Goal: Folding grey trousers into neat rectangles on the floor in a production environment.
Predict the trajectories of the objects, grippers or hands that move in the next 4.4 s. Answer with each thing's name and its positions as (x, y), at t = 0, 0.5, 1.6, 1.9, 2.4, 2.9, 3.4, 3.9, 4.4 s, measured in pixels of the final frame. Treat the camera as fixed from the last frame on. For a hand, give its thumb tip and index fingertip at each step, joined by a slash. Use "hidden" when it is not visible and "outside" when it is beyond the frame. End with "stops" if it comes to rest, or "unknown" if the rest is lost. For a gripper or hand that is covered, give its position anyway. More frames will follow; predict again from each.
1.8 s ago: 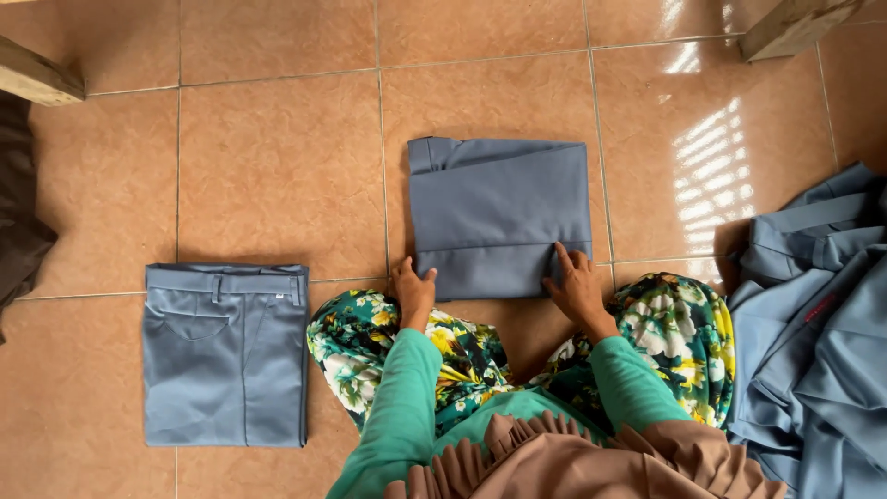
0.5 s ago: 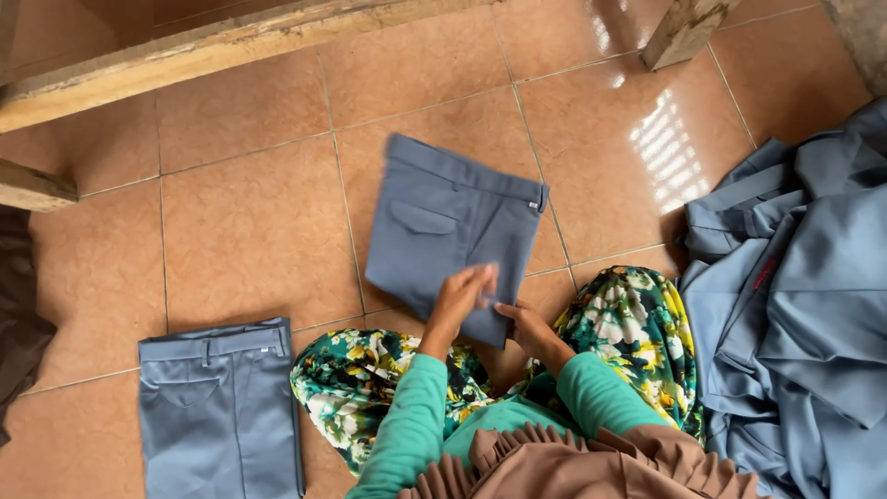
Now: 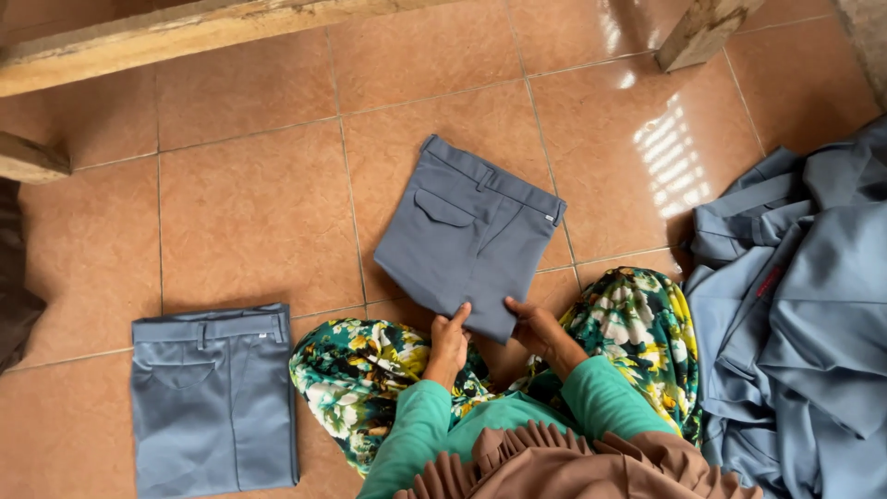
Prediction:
grey trousers: (470, 236) (427, 283) (209, 399) (215, 396) (199, 409) stops
left hand: (475, 297)/(461, 302) (417, 305)/(403, 294) (262, 472)/(244, 482) (250, 479)/outside (250, 378)/(213, 381) (314, 301)/(284, 293) (394, 265)/(370, 249) (440, 256)/(426, 236) (583, 249)/(576, 222)
right hand: (506, 293)/(501, 295) (537, 228)/(540, 233) (294, 314)/(289, 288) (304, 304)/(297, 287) (285, 324)/(268, 299) (355, 279)/(351, 248) (440, 252)/(445, 222) (489, 251)/(499, 223) (625, 255)/(647, 235)

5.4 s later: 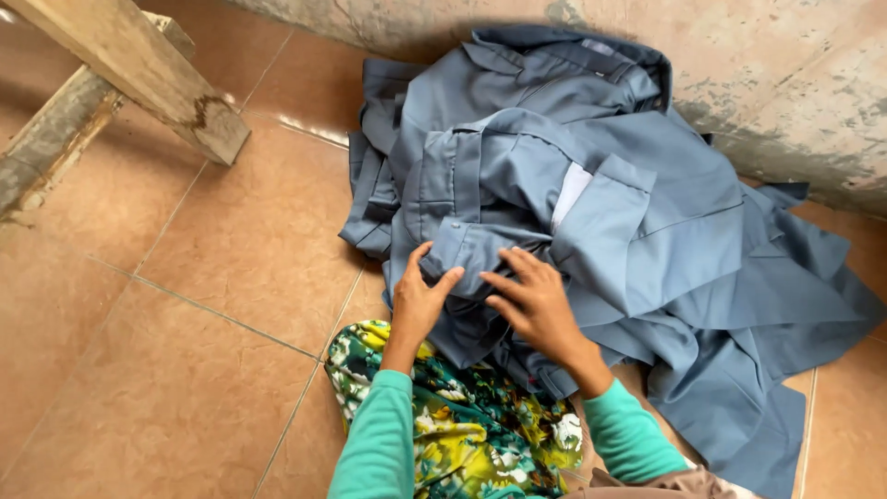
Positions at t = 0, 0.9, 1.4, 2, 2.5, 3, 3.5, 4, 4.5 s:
grey trousers: (568, 229) (523, 259) (498, 259) (440, 253) (294, 328) (260, 390) (244, 393) outside outside
left hand: (461, 271)/(426, 238) (328, 336)/(328, 317) (285, 287)/(279, 284) (224, 371)/(216, 380) outside outside outside outside outside/(214, 496)
right hand: (497, 291)/(490, 268) (344, 345)/(310, 327) (422, 329)/(393, 288) (363, 307)/(324, 300) (255, 440)/(218, 447) (262, 483)/(245, 490) (301, 420)/(291, 422) (285, 433)/(272, 428) (304, 401)/(280, 401)

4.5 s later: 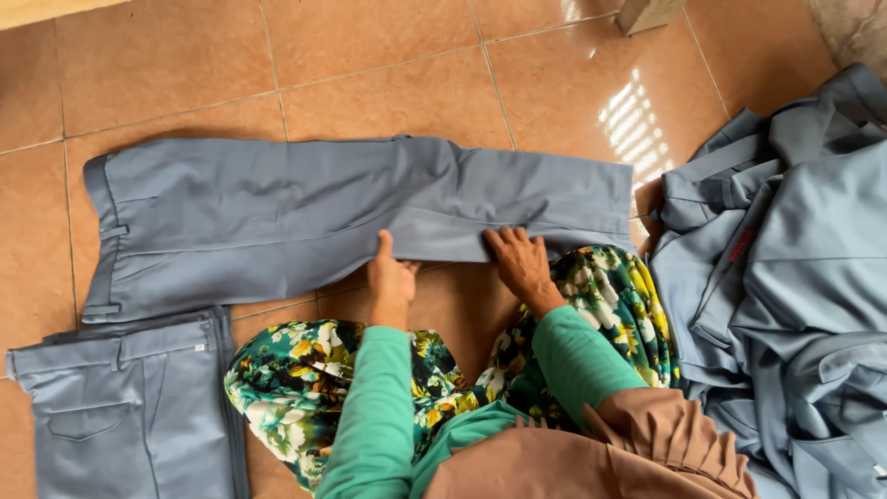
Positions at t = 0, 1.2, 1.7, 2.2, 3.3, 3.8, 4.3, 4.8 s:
grey trousers: (374, 211) (324, 232) (310, 237) (309, 239) (326, 230) (332, 227) (344, 232) (367, 229)
left hand: (382, 225)/(383, 243) (343, 272)/(340, 282) (333, 277)/(334, 283) (332, 275)/(334, 277) (324, 266)/(329, 276) (341, 278)/(337, 297) (348, 280)/(370, 305) (401, 246)/(392, 233)
right hand: (502, 254)/(487, 235) (502, 208)/(515, 197) (473, 247)/(476, 235) (450, 330)/(447, 315) (533, 188)/(537, 167) (541, 225)/(548, 223) (537, 238)/(561, 227) (564, 203)/(562, 197)

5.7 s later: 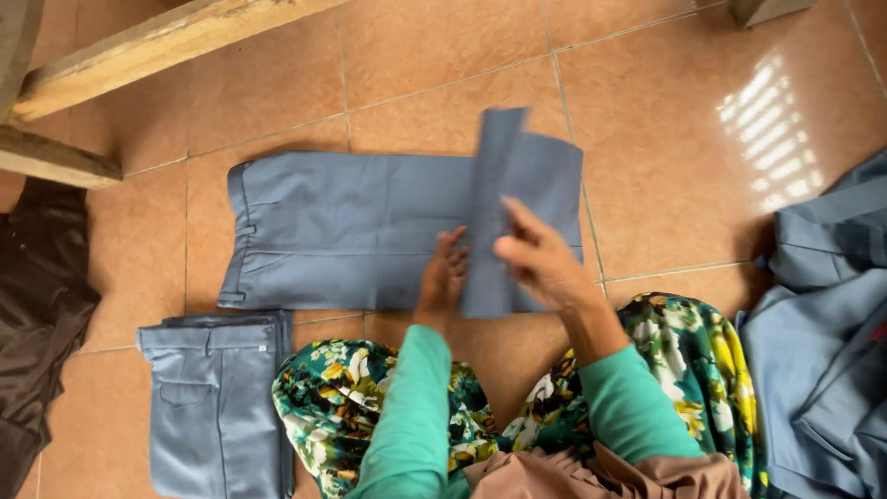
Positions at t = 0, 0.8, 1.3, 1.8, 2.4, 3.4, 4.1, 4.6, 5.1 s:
grey trousers: (409, 229) (396, 234) (423, 240) (479, 248) (485, 256) (458, 258) (455, 256) (462, 254) (452, 254)
left hand: (449, 235)/(464, 232) (392, 265)/(374, 243) (433, 288)/(428, 261) (504, 266)/(520, 271) (405, 297)/(393, 287) (425, 287)/(406, 268) stops
right hand: (497, 241)/(502, 200) (550, 253)/(575, 236) (560, 248)/(564, 219) (479, 262)/(494, 216) (536, 263)/(535, 247) (440, 256)/(441, 224) (467, 185)/(473, 174) (510, 167)/(539, 171) (471, 274)/(475, 239)

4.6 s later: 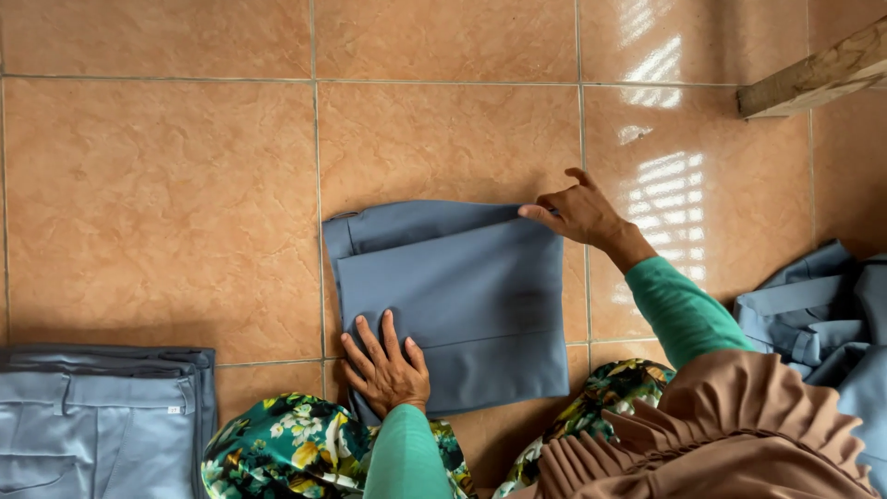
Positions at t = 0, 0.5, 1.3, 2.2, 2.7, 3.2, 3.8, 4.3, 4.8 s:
grey trousers: (450, 308) (441, 309) (450, 305) (386, 398) (426, 294) (445, 284) stops
left hand: (406, 340)/(385, 313) (403, 347)/(382, 319) (375, 331)/(328, 317) (414, 406)/(375, 372) (433, 384)/(429, 387) (328, 327)/(316, 310) (344, 355)/(336, 346) (330, 348)/(330, 343) (324, 343)/(327, 341)
right hand: (520, 217)/(539, 219) (460, 333)/(470, 295) (460, 424)/(485, 358) (466, 421)/(461, 402) (481, 378)/(480, 355) (528, 371)/(544, 342) (522, 374)/(531, 362) (523, 383)/(530, 373) (530, 296)/(532, 295)

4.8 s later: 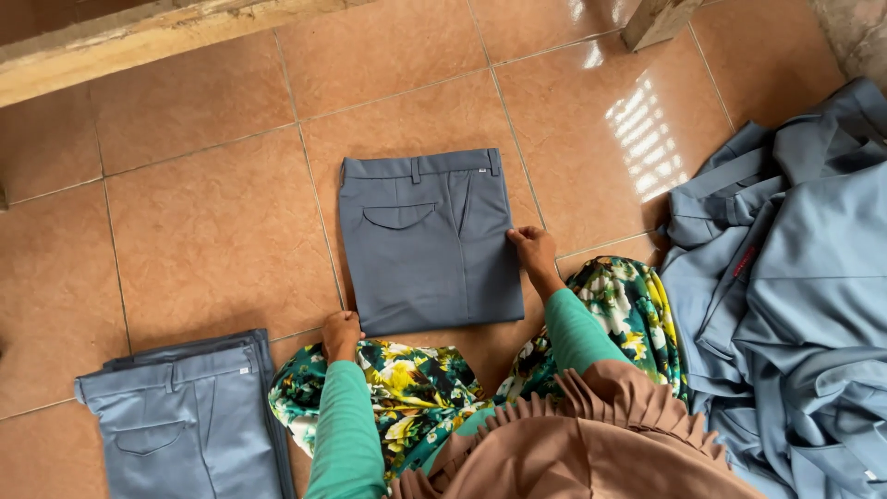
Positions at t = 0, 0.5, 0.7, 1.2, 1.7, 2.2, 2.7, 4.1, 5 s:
grey trousers: (431, 241) (428, 240) (431, 247) (422, 278) (153, 437) (188, 450) (188, 445) (179, 467) hidden
left hand: (354, 314)/(357, 314) (450, 315)/(451, 330) (453, 303)/(445, 319) (409, 321)/(396, 321) (196, 456)/(182, 440) outside outside (312, 317)/(278, 308) (560, 261)/(539, 232)
right hand: (505, 232)/(510, 233) (496, 274)/(507, 270) (485, 290)/(493, 292) (515, 214)/(518, 220) (246, 241)/(257, 213) (255, 342)/(259, 313) (274, 336)/(273, 310) (341, 302)/(333, 267) (572, 259)/(593, 228)

